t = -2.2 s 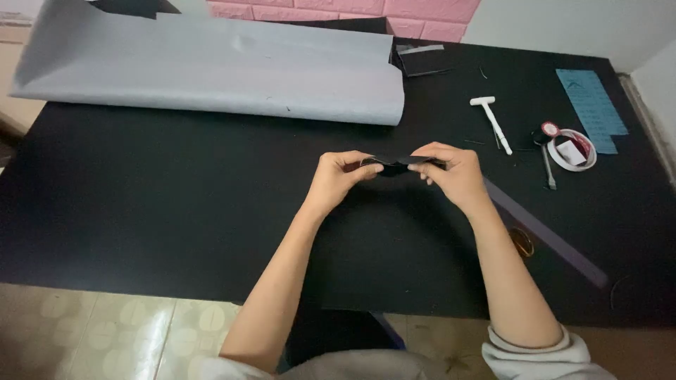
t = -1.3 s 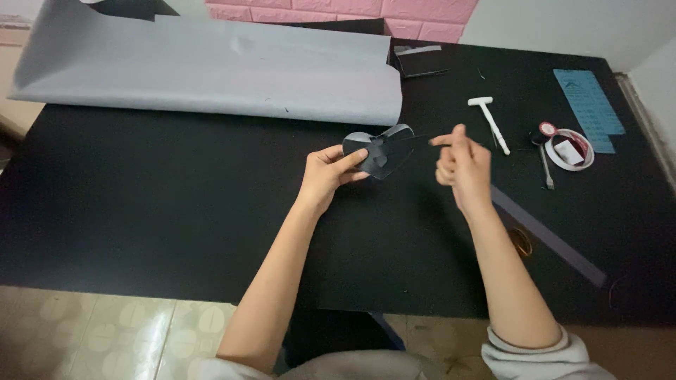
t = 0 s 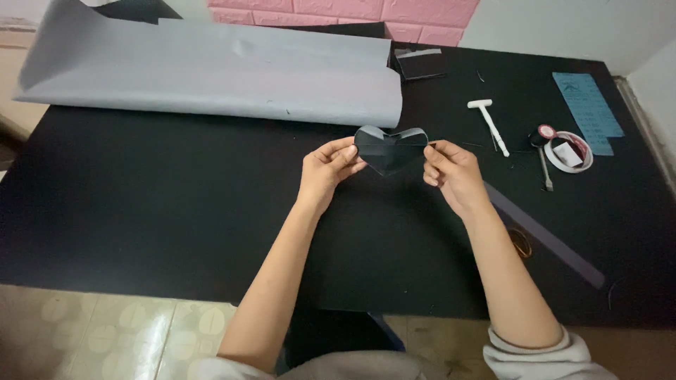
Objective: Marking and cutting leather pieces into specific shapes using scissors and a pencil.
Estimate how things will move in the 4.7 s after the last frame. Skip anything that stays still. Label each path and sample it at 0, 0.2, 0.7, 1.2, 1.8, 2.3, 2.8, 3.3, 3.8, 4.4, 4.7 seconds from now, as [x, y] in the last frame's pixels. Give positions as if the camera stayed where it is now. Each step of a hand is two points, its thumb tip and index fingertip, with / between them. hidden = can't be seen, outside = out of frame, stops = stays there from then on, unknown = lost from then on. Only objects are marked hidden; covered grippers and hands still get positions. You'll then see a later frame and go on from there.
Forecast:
short black leather strip: [397, 146] [396, 147] [394, 149] [394, 147] [394, 147] [396, 153] [391, 146] [401, 147] [402, 159] [400, 155] [398, 153]
left hand: [356, 148]/[357, 139] [354, 147]/[356, 141] [361, 148]/[359, 142] [363, 149]/[360, 143] [362, 150]/[360, 146] [366, 152]/[364, 147] [367, 149]/[371, 149] [377, 155]/[380, 153] [380, 154]/[383, 151] [376, 153]/[379, 150] [381, 158]/[378, 154]
right hand: [425, 148]/[421, 147] [422, 149]/[421, 146] [417, 152]/[418, 151] [421, 148]/[419, 146] [426, 147]/[424, 145] [413, 151]/[412, 148] [405, 152]/[415, 150] [395, 159]/[401, 158] [399, 156]/[402, 150] [393, 158]/[400, 150] [387, 167]/[392, 163]

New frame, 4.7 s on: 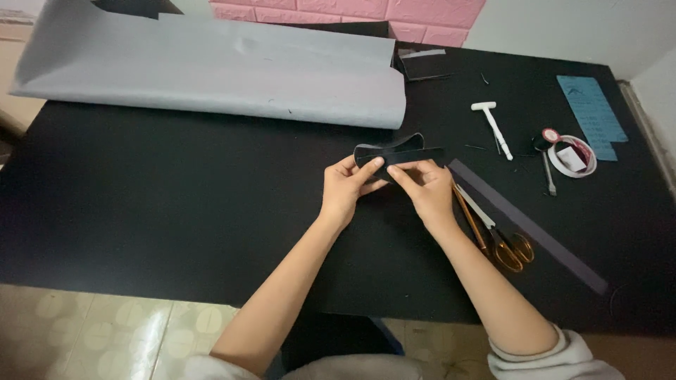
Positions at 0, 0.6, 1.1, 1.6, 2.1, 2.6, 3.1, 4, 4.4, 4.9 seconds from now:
black heart-shaped leather piece: [389, 156] [384, 158] [395, 163] [392, 162] [392, 161] [390, 163] [390, 164] [393, 169] [390, 160] [369, 144]
short black leather strip: [400, 155] [395, 156] [400, 157] [397, 161] [396, 161] [395, 160] [391, 161] [392, 166] [418, 163] [432, 151]
left hand: [383, 160]/[380, 155] [380, 163]/[372, 160] [389, 161]/[387, 158] [392, 173]/[385, 179] [394, 174]/[384, 180] [400, 177]/[397, 172] [393, 166]/[391, 169] [393, 165]/[390, 170] [394, 172]/[391, 166] [373, 157]/[365, 149]
right hand: [389, 169]/[394, 165] [411, 148]/[410, 144] [410, 153]/[411, 150] [408, 155]/[410, 157] [406, 159]/[412, 156] [411, 160]/[397, 160] [408, 158]/[393, 162] [402, 166]/[406, 160] [408, 160]/[414, 148] [462, 141]/[464, 128]

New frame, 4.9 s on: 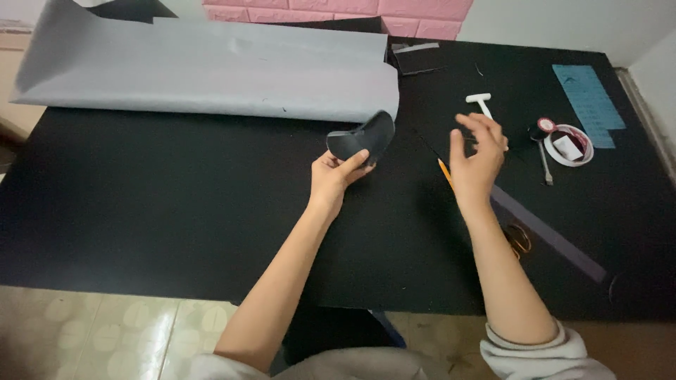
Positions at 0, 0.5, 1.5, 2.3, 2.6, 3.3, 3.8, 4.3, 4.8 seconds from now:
black heart-shaped leather piece: [363, 139] [384, 154] [390, 154] [384, 153] [373, 142] [380, 148] [394, 147] [393, 156] [388, 159]
left hand: [367, 152]/[360, 145] [390, 166]/[384, 157] [388, 170]/[385, 163] [381, 159]/[377, 157] [371, 149]/[369, 152] [378, 155]/[374, 155] [367, 148]/[366, 146] [377, 159]/[372, 159] [363, 142]/[366, 140]
right hand: [456, 134]/[458, 120] [389, 161]/[394, 151] [401, 157]/[404, 158] [397, 157]/[399, 156] [458, 131]/[436, 137] [404, 152]/[417, 133] [413, 147]/[411, 152] [407, 148]/[407, 158] [406, 150]/[406, 160]

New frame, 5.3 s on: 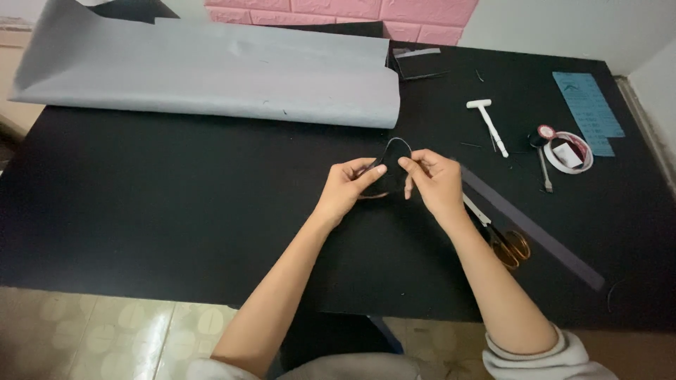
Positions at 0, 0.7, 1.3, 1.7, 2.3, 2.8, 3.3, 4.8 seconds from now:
black heart-shaped leather piece: [389, 168] [380, 159] [378, 157] [339, 140] [357, 142] [378, 154] [379, 151] [366, 160]
left hand: [388, 168]/[389, 162] [380, 160]/[377, 154] [385, 166]/[382, 164] [335, 144]/[323, 134] [355, 148]/[339, 127] [375, 160]/[365, 133] [351, 147]/[362, 147] [371, 165]/[364, 170]
right hand: [402, 159]/[403, 168] [390, 172]/[394, 177] [399, 163]/[396, 170] [442, 140]/[427, 161] [441, 143]/[432, 166] [399, 164]/[397, 161] [400, 163]/[399, 160] [427, 150]/[424, 144]

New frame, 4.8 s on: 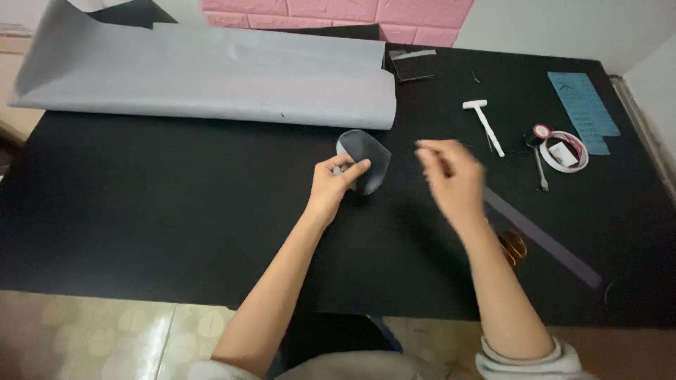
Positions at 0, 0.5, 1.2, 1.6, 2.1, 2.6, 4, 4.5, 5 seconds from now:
black heart-shaped leather piece: [364, 161] [358, 160] [357, 154] [354, 153] [355, 154] [355, 154] [363, 160] stops
scissors with amber handles: [509, 243] [495, 233] [490, 205] [478, 195] [435, 208] [427, 218] [415, 216] stops
slim metal craft tool: [540, 170] [540, 170] [540, 170] [540, 170] [540, 170] [540, 170] [534, 169] [535, 165] [502, 108]
left hand: [369, 166]/[362, 171] [359, 154]/[341, 175] [355, 152]/[346, 174] [357, 148]/[352, 164] [358, 152]/[352, 167] [357, 152]/[355, 165] [361, 158]/[348, 178] [363, 158]/[350, 179] [366, 158]/[354, 175]
right hand: [424, 151]/[421, 145] [508, 262]/[513, 249] [486, 243]/[479, 237] [478, 217]/[471, 222] [438, 236]/[442, 226] [431, 241]/[429, 241] [529, 163]/[530, 157] [530, 154]/[530, 149] [522, 92]/[492, 101]

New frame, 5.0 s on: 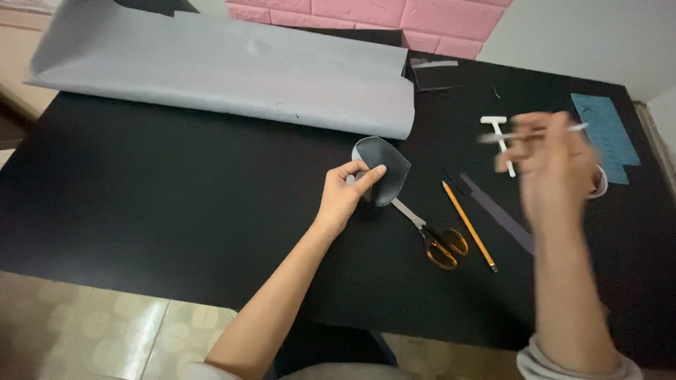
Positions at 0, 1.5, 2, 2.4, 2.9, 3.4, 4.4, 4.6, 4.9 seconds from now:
slim metal craft tool: [533, 133] [430, 182] [429, 185] [428, 184] [425, 185] [423, 183] [422, 188] [422, 184] [417, 186]
left hand: [382, 168]/[367, 185] [395, 172]/[387, 181] [399, 171]/[390, 178] [401, 171]/[390, 181] [394, 176]/[390, 177] [393, 179]/[393, 171] [392, 176]/[390, 165] [398, 182]/[396, 166] [391, 178]/[388, 169]
right hand: [554, 117]/[521, 122] [424, 174]/[413, 178] [419, 178]/[411, 181] [418, 176]/[411, 182] [413, 178]/[409, 186] [408, 179]/[403, 186] [403, 176]/[400, 184] [405, 175]/[402, 187] [399, 175]/[397, 184]

